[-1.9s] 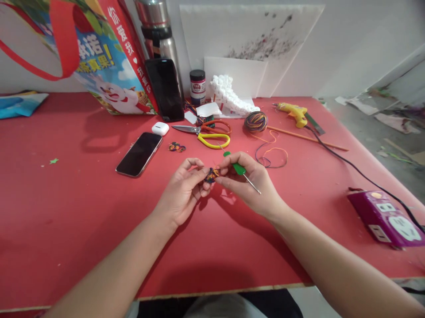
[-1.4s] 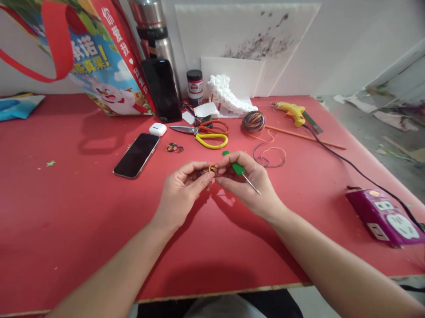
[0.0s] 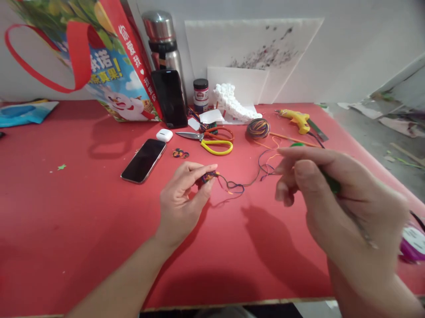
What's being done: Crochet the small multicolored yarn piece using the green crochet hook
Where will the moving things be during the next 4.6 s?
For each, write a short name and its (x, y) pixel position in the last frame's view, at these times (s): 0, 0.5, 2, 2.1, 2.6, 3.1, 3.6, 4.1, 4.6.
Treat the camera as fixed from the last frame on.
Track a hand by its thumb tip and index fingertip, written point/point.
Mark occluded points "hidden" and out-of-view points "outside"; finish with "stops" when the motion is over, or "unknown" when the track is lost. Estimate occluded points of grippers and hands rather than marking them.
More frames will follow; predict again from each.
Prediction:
green crochet hook: (322, 175) (251, 192) (263, 221) (258, 222) (240, 219) (233, 229) (232, 247) (225, 222) (242, 221)
small multicolored crochet piece with trailing yarn: (207, 178) (218, 181) (212, 178) (212, 177) (210, 176) (218, 184) (229, 197) (212, 181) (214, 183)
left hand: (214, 180)/(220, 167) (228, 182)/(230, 178) (220, 180)/(222, 176) (219, 178)/(221, 175) (221, 177)/(221, 175) (231, 187)/(228, 189) (243, 205)/(237, 205) (227, 187)/(222, 188) (226, 186)/(224, 187)
right hand: (295, 166)/(282, 156) (236, 189)/(227, 188) (245, 208)/(226, 198) (243, 209)/(224, 200) (229, 214)/(217, 193) (236, 186)/(233, 162) (245, 192)/(242, 194) (241, 208)/(227, 203) (233, 208)/(230, 212)

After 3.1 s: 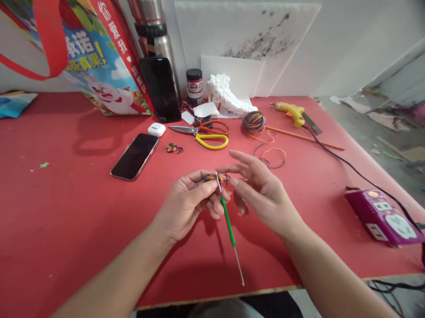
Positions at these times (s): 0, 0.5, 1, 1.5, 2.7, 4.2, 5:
green crochet hook: (228, 223) (228, 242) (220, 217) (238, 216) (254, 205) (265, 212) (271, 183)
small multicolored crochet piece with trailing yarn: (212, 178) (225, 191) (207, 176) (208, 178) (206, 180) (212, 183) (216, 186)
left hand: (226, 181)/(223, 183) (238, 199)/(233, 199) (222, 181)/(217, 183) (221, 180)/(219, 181) (212, 183)/(215, 186) (220, 186)/(221, 192) (222, 190)/(223, 193)
right hand: (231, 180)/(228, 155) (240, 186)/(238, 188) (237, 202)/(222, 197) (228, 202)/(225, 207) (238, 196)/(228, 197) (241, 198)/(228, 200) (251, 178)/(245, 189)

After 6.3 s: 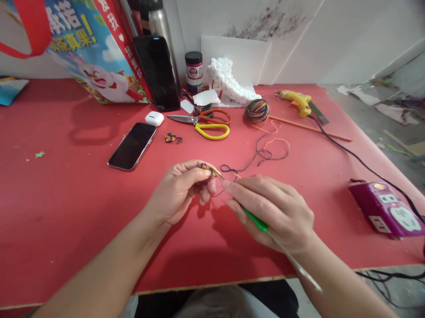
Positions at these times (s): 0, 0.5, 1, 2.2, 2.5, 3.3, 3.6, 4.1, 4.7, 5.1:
green crochet hook: (253, 217) (275, 182) (269, 192) (255, 213) (251, 209) (254, 187) (253, 190) (242, 194) (250, 192) (254, 188)
small multicolored crochet piece with trailing yarn: (207, 169) (215, 180) (210, 172) (209, 166) (207, 163) (208, 166) (209, 166) (211, 168) (202, 159) (204, 162)
left hand: (213, 174)/(216, 180) (220, 185)/(225, 188) (217, 175)/(219, 182) (218, 168)/(220, 173) (219, 163)/(224, 162) (213, 167)/(217, 156) (212, 166)/(216, 157) (218, 170)/(220, 160) (203, 157)/(204, 146) (204, 161)/(209, 149)
right hand: (231, 197)/(222, 191) (256, 173)/(248, 183) (247, 185)/(235, 184) (236, 194)/(214, 185) (237, 193)/(212, 182) (237, 181)/(236, 181) (241, 181)/(228, 172) (229, 191)/(222, 178) (241, 184)/(227, 185) (249, 175)/(233, 191)

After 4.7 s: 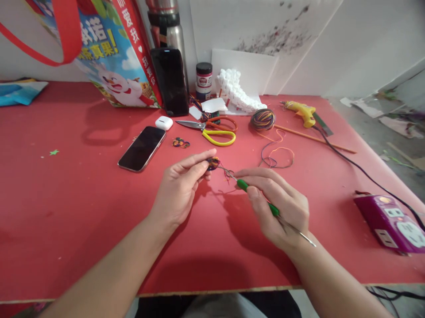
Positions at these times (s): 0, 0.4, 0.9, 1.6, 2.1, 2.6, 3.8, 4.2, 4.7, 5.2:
green crochet hook: (259, 198) (263, 194) (269, 196) (263, 201) (271, 191) (268, 199) (275, 196) (279, 196) (272, 198) (280, 188)
small multicolored crochet piece with trailing yarn: (212, 163) (213, 166) (213, 165) (227, 176) (229, 180) (220, 175) (227, 182) (229, 180) (223, 173) (226, 177)
left hand: (213, 161)/(215, 151) (214, 166)/(219, 154) (216, 167)/(220, 153) (230, 176)/(226, 160) (233, 178)/(237, 170) (227, 179)/(230, 172) (234, 183)/(236, 184) (234, 183)/(236, 185) (227, 177)/(227, 166) (230, 181)/(233, 163)
right hand: (249, 190)/(236, 190) (258, 181)/(241, 196) (260, 179)/(245, 190) (236, 186)/(235, 189) (246, 179)/(245, 182) (237, 191)/(240, 201) (239, 200)/(228, 203) (240, 200)/(233, 208) (237, 198)/(231, 203) (241, 180)/(235, 179)

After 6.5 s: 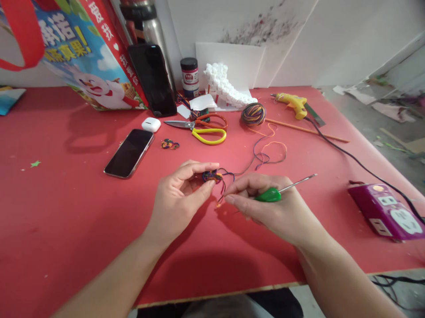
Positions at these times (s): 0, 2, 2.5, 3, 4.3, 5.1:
green crochet hook: (268, 195) (337, 205) (258, 198) (255, 186) (245, 197) (250, 195)
small multicolored crochet piece with trailing yarn: (211, 177) (208, 173) (204, 176) stops
left hand: (218, 182)/(220, 168) (212, 178)/(212, 162) (208, 180)/(213, 168) (208, 177)/(208, 166) (208, 174)/(205, 168) (212, 178)/(208, 167)
right hand: (223, 196)/(224, 201) (319, 179)/(292, 162) (266, 178)/(232, 184) (247, 174)/(232, 173) (235, 185)/(219, 184) (241, 182)/(226, 177)

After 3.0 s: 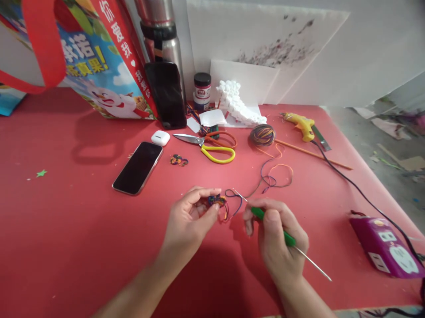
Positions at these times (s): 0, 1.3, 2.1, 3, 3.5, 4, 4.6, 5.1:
green crochet hook: (273, 226) (262, 237) (268, 236) (263, 221) (271, 248) (269, 248) stops
small multicolored crochet piece with trailing yarn: (216, 201) (219, 200) (219, 201) (227, 208) (220, 204) stops
left hand: (222, 205)/(222, 193) (224, 204)/(221, 198) (226, 207)/(223, 195) (232, 211)/(237, 200) (223, 206)/(230, 196) (224, 206)/(230, 196) (225, 206)/(230, 198) (225, 207)/(232, 202)
right hand: (264, 210)/(249, 208) (250, 219)/(236, 219) (257, 217)/(243, 213) (239, 206)/(235, 211) (249, 225)/(235, 224) (247, 226)/(233, 227) stops

